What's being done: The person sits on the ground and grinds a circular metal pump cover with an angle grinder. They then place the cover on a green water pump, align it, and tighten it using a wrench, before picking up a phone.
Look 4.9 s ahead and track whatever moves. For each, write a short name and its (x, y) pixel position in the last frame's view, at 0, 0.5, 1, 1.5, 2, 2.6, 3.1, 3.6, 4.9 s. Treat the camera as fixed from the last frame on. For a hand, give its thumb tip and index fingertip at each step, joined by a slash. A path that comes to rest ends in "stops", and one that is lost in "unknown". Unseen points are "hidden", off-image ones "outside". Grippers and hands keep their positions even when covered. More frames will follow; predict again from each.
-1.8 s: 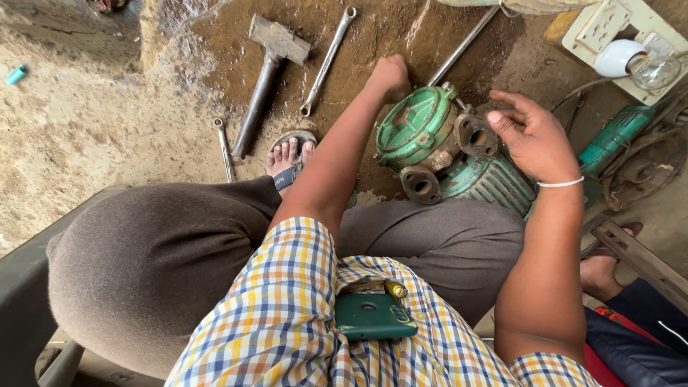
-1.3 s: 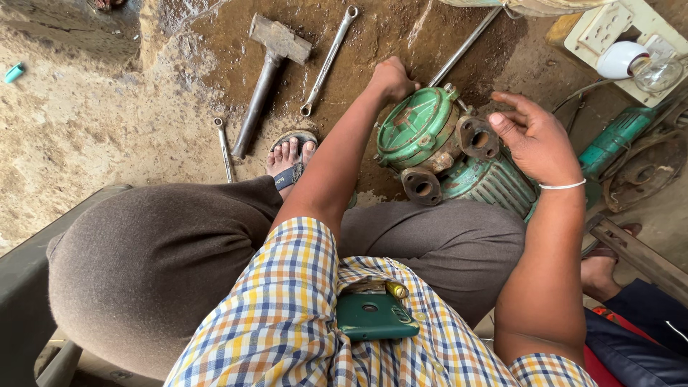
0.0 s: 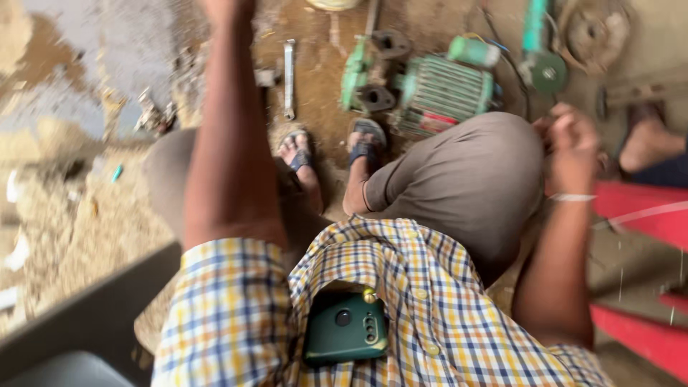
green water pump: (417, 86) (417, 86) (417, 86) (411, 98) (423, 107) (417, 104) (393, 79) (478, 84) (525, 77)
right hand: (567, 114)/(558, 110) (585, 96)/(580, 96) (470, 11)/(474, 30) (356, 52)/(386, 40) (368, 61)/(384, 52) (377, 69)/(393, 59) (391, 49)/(413, 42) (545, 31)/(544, 39) (573, 18)/(592, 27)

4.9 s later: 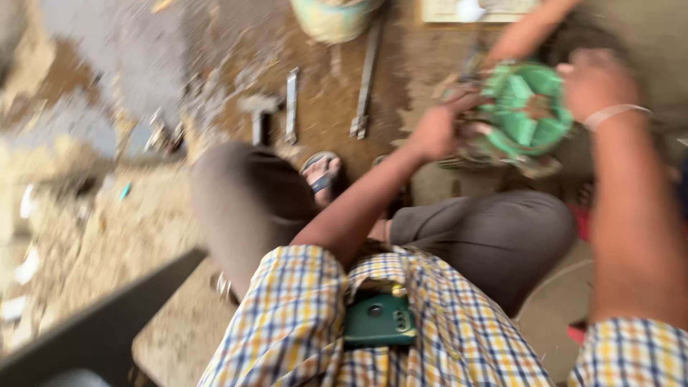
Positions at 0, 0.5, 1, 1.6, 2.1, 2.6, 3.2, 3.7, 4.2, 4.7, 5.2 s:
green water pump: (514, 113) (508, 116) (517, 126) (513, 118) (516, 121) (514, 115) (511, 117) (505, 117) stops
long steel ring wrench: (292, 106) (292, 106) (292, 106) (425, 68) (533, 116) (525, 115) (467, 163) (460, 147) (527, 79) (463, 160) (526, 80)
left hand: (487, 131)/(488, 101) (503, 122)/(503, 107) (308, 123)/(278, 122) (413, 77)/(411, 82) (495, 104)/(495, 100) (477, 118)/(474, 113) (479, 117)/(482, 114) (458, 96)/(460, 77) (442, 54)/(450, 57) (474, 79)/(473, 84) (463, 67)/(465, 66)

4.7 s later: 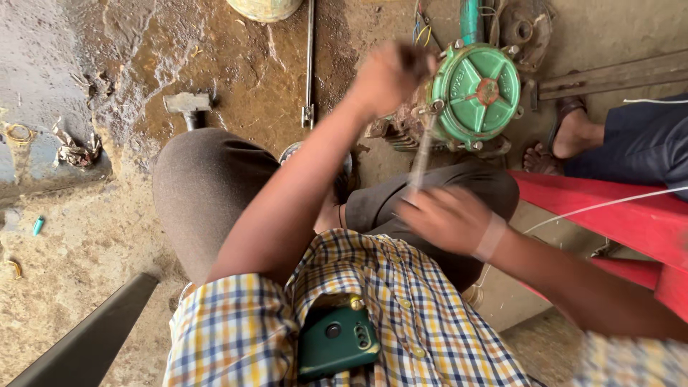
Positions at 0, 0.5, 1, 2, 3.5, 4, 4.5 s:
long steel ring wrench: (424, 153) (473, 57) (504, 96) (497, 100) hidden (496, 53) (479, 54)
left hand: (424, 63)/(423, 67) (413, 52)/(415, 50) (437, 92)/(432, 106) (439, 101)/(433, 96) (442, 96)/(431, 82) (435, 104)/(431, 103) (436, 101)/(430, 98)
right hand: (409, 214)/(405, 202) outside/(513, 3) (559, 82)/(561, 92) (532, 95)/(542, 92) unknown

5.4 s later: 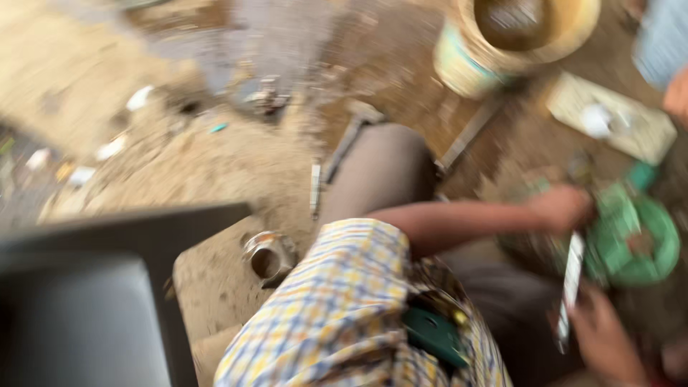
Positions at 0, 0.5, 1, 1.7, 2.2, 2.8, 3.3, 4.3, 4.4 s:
long steel ring wrench: (571, 288) (674, 327) (680, 301) (672, 319) (632, 332) (555, 280) (659, 307) (655, 289) (646, 310)
left hand: (598, 224)/(600, 219) (591, 225)/(582, 217) (577, 228)/(585, 194) (570, 235)/(589, 202) (573, 287)/(599, 279) (640, 183)/(637, 174) (622, 154)/(606, 142) (551, 240)/(615, 218) (550, 249)/(615, 231)
right hand: (573, 293)/(569, 282) (613, 283)/(614, 286) (597, 292)/(620, 293) (599, 290)/(620, 296) (585, 294)/(609, 302) (489, 296)/(499, 270) outside outside outside

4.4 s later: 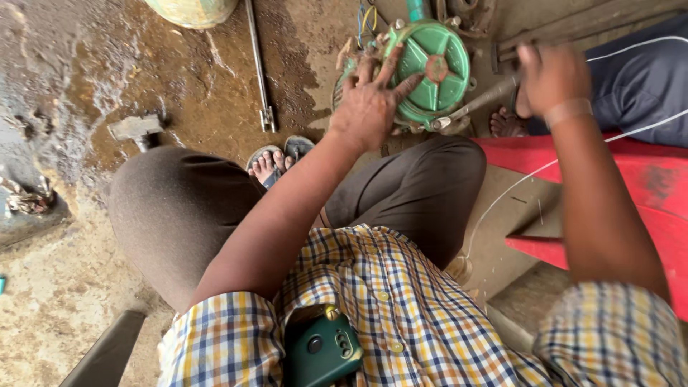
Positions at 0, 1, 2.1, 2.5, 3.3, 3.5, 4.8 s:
long steel ring wrench: (484, 100) (486, 98) (476, 77) (472, 139) (514, 17) (510, 18) (500, 0)
left hand: (392, 120)/(420, 66) (385, 111)/(418, 85) (391, 112)/(423, 91) (376, 108)/(415, 90) (394, 111)/(425, 91) (396, 109)/(418, 92) (390, 116)/(417, 97)
right hand: (519, 50)/(532, 65) (524, 51)/(536, 57) (501, 14)/(508, 19) (473, 166)/(494, 138) (468, 22)/(481, 14) (463, 27)/(470, 18) outside

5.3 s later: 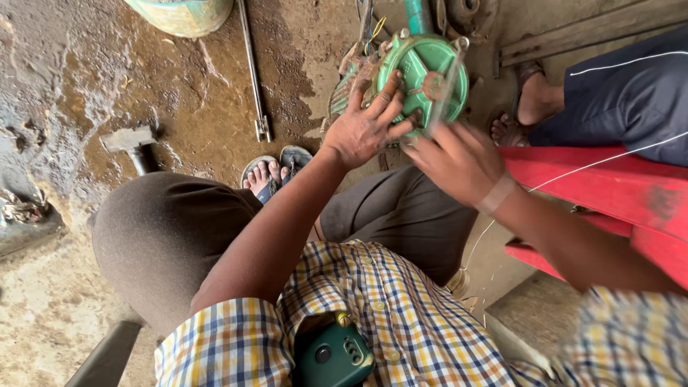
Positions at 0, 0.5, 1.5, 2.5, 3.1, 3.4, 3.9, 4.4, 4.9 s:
long steel ring wrench: (445, 91) (503, 18) (507, 36) (466, 5) (514, 59) (494, 85) (513, 76) (501, 25) (501, 96)
right hand: (417, 150)/(416, 136) outside outside/(544, 21) outside (551, 52)/(556, 58) (506, 84)/(503, 81) (513, 39)/(505, 55) (467, 45)/(471, 34) (484, 39)/(481, 54)

